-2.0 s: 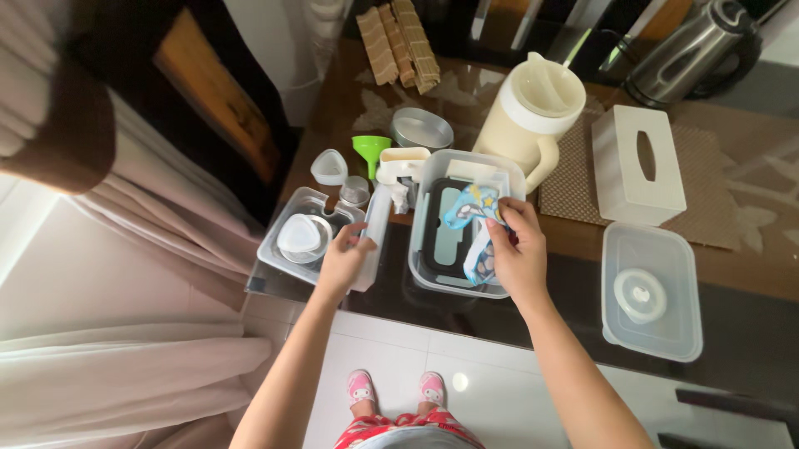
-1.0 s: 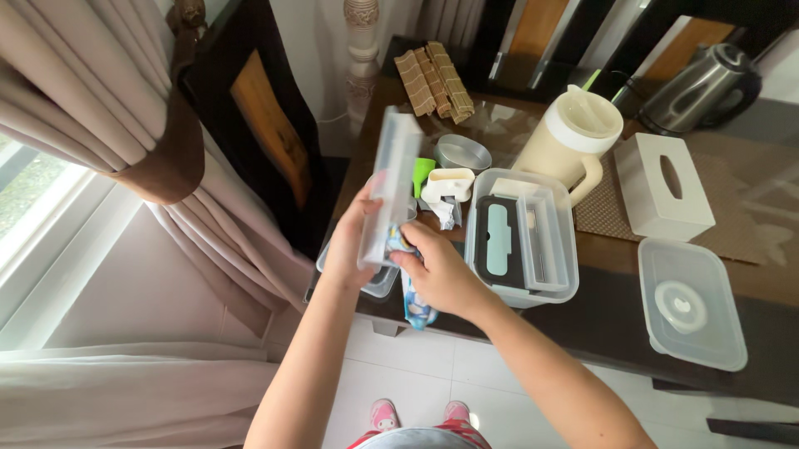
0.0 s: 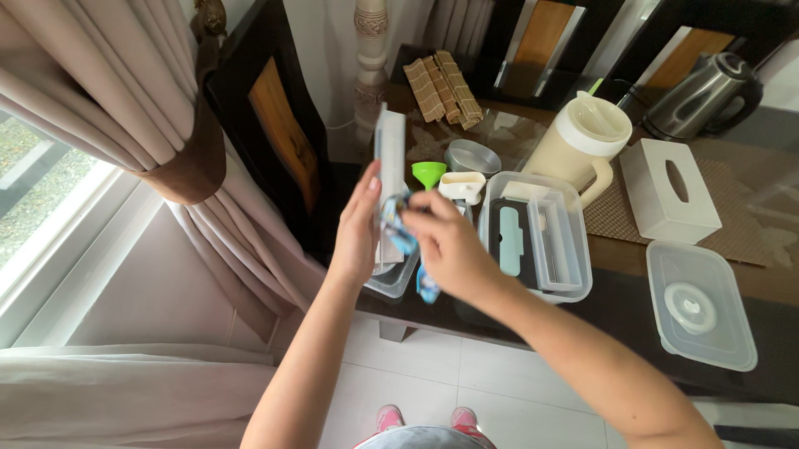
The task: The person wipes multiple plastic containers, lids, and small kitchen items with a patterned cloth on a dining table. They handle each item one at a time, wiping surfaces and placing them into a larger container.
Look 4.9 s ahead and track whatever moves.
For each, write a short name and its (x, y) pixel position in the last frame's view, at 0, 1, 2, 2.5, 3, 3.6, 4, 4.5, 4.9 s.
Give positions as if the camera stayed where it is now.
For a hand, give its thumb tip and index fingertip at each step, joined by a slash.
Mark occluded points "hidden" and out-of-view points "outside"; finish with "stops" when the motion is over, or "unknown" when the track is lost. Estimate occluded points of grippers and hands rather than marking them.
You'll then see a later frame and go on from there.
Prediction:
blue patterned cloth: (406, 237) (468, 160) (508, 175) (486, 177) (478, 210) (478, 235) (490, 210) (447, 205) (413, 224)
long narrow clear plastic container: (390, 187) (399, 203) (405, 200) (401, 190) (420, 204) (426, 235) (403, 222) (414, 215) (422, 190)
left hand: (373, 178)/(381, 158) (369, 189)/(411, 172) (385, 209)/(405, 187) (408, 223)/(370, 158) (428, 242)/(412, 164) (366, 233)/(392, 220) (350, 234)/(370, 214) (396, 235)/(396, 208) (398, 213)/(399, 191)
right hand: (415, 228)/(399, 218) (485, 161)/(479, 146) (522, 167)/(514, 153) (501, 161)/(493, 148) (482, 187)/(473, 176) (495, 217)/(489, 198) (493, 205)/(496, 190) (446, 203)/(448, 182) (422, 246)/(414, 222)

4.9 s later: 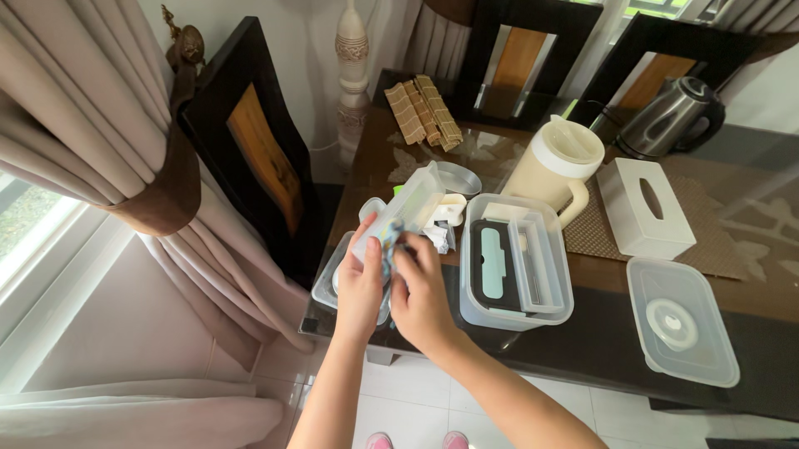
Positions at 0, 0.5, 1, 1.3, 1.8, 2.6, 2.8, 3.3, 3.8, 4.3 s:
blue patterned cloth: (390, 249) (393, 260) (531, 215) (612, 240) (638, 258) (629, 272) (627, 277) (625, 289) (623, 293) (621, 296)
long narrow clear plastic container: (398, 215) (406, 215) (460, 231) (529, 206) (553, 242) (539, 259) (541, 261) (541, 263) (529, 264) (543, 260)
left hand: (374, 239)/(376, 216) (371, 229)/(380, 209) (403, 219)/(419, 214) (476, 192)/(467, 187) (565, 185)/(543, 194) (521, 223)/(517, 208) (526, 240)/(516, 230) (519, 239)/(510, 226) (527, 250)/(511, 228) (533, 242)/(513, 223)
right hand: (399, 271)/(389, 248) (414, 284)/(396, 271) (548, 230)/(540, 222) (636, 230)/(618, 220) (659, 250)/(643, 243) (648, 263)/(632, 256) (646, 268)/(631, 261) (643, 281)/(628, 276) (641, 284)/(626, 277) (638, 288)/(621, 278)

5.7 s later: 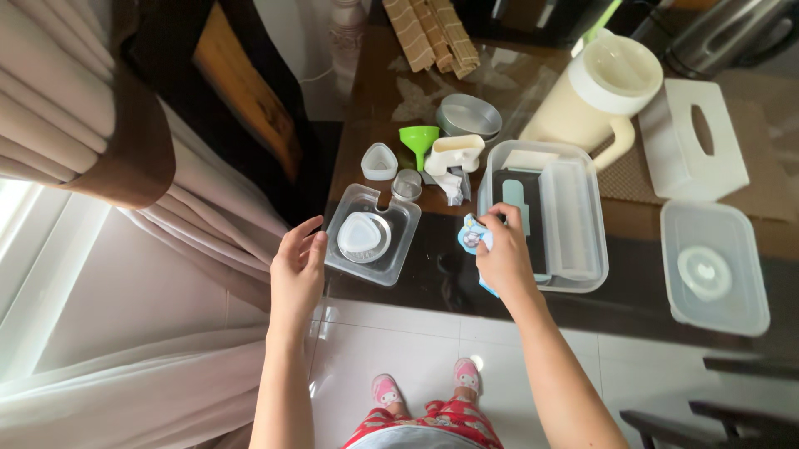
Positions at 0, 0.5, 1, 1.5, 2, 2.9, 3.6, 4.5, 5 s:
blue patterned cloth: (474, 238) (490, 263) (496, 195) (460, 149) (463, 149) (391, 286) (463, 300) (428, 288) (400, 221)
cream plastic holder: (454, 153) (454, 153) (454, 153) (443, 159) (439, 148) (433, 248) (462, 257) (422, 252) (380, 285)
left hand: (323, 235)/(319, 219) (343, 241)/(344, 226) (358, 223)/(356, 206) (344, 199)/(338, 185) (354, 198)/(350, 184) (370, 247)/(385, 239) (444, 262)/(432, 244) (398, 258)/(415, 244) (371, 290)/(389, 259)
right hand: (480, 244)/(480, 222) (497, 271)/(496, 249) (505, 189)/(511, 176) (460, 163)/(459, 145) (460, 161)/(464, 143) (399, 300)/(389, 273) (455, 298)/(469, 285) (426, 325)/(423, 287) (407, 249)/(406, 206)

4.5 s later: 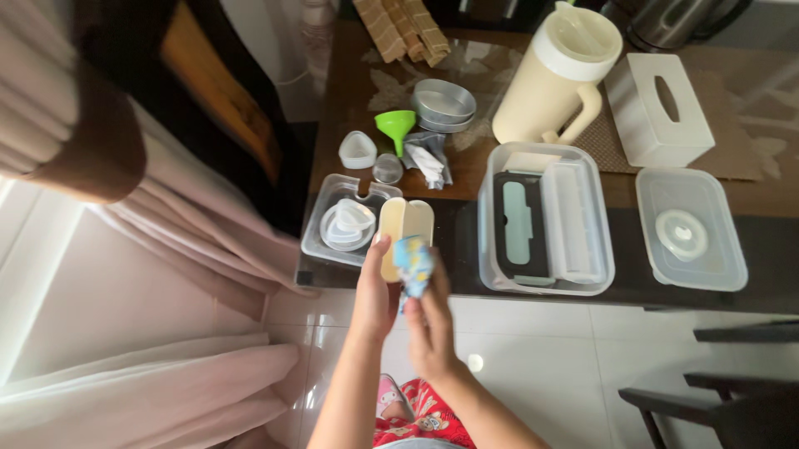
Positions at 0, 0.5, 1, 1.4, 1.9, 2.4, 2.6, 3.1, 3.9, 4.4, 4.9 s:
blue patterned cloth: (413, 264) (378, 194) (345, 266) (373, 215) (415, 273) (407, 292) (405, 303) (422, 214) (393, 249) (437, 260) (399, 286)
cream plastic holder: (406, 233) (364, 264) (351, 240) (383, 271) (387, 312) (373, 246) (371, 250) (404, 276) (349, 237) (361, 250) (347, 243)
left hand: (382, 240)/(399, 227) (356, 267)/(373, 238) (324, 257)/(359, 236) (352, 258)/(397, 261) (309, 255)/(393, 269) (333, 239)/(378, 234) (335, 243)/(378, 238) (379, 248)/(413, 258) (335, 213)/(347, 218) (358, 223)/(357, 229) (344, 215)/(337, 211)
right hand: (413, 301)/(408, 265) (387, 220)/(384, 179) (348, 304)/(347, 255) (401, 218)/(387, 221) (388, 296)/(388, 274) (433, 264)/(404, 254) (426, 276)/(397, 266) (448, 201)/(422, 193) (407, 279)/(400, 262) (412, 247)/(412, 234) (391, 287)/(386, 241)

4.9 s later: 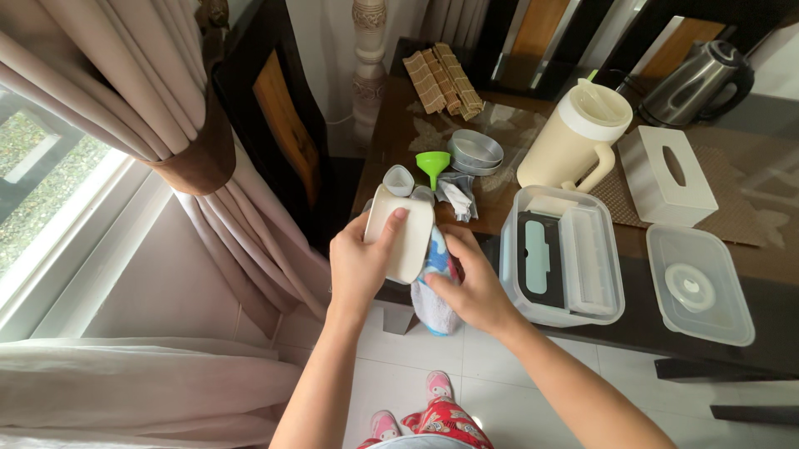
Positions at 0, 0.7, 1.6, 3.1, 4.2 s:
blue patterned cloth: (436, 277) (443, 237) (441, 274) (533, 276) (647, 255)
cream plastic holder: (399, 234) (397, 232) (410, 235) (515, 236) (551, 223)
left hand: (401, 211)/(391, 212) (401, 206)/(386, 208) (414, 211)/(399, 213) (520, 217)/(502, 217) (548, 204)/(544, 198)
right hand: (429, 278)/(429, 239) (429, 263)/(430, 231) (423, 269)/(412, 230) (498, 298)/(499, 277) (656, 266)/(645, 248)

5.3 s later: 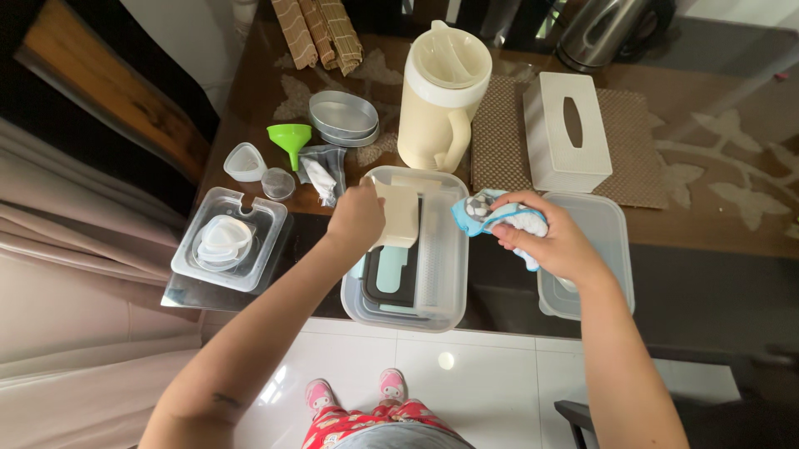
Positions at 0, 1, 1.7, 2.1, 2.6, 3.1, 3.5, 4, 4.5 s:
blue patterned cloth: (496, 220) (473, 215) (402, 213) (371, 218) (370, 244) (386, 206) (304, 196) (333, 172) (333, 251)
oval metal tin: (343, 114) (343, 114) (343, 114) (343, 114) (343, 128) (325, 117) (275, 165) (321, 228) (318, 275)
left hand: (382, 201)/(368, 194) (398, 241)/(396, 217) (288, 181)/(287, 168) (327, 153)/(326, 128) (328, 148)/(334, 144) (323, 140)/(318, 139) (240, 185)/(298, 177) (302, 260)/(345, 221) (291, 272)/(348, 241)
right hand: (496, 232)/(494, 211) (476, 230)/(470, 206) (422, 203)/(417, 192) (390, 227)/(396, 203) (382, 237)/(387, 230) (407, 211)/(416, 199) (312, 253)/(300, 215) (341, 206)/(320, 178) (350, 298)/(317, 269)

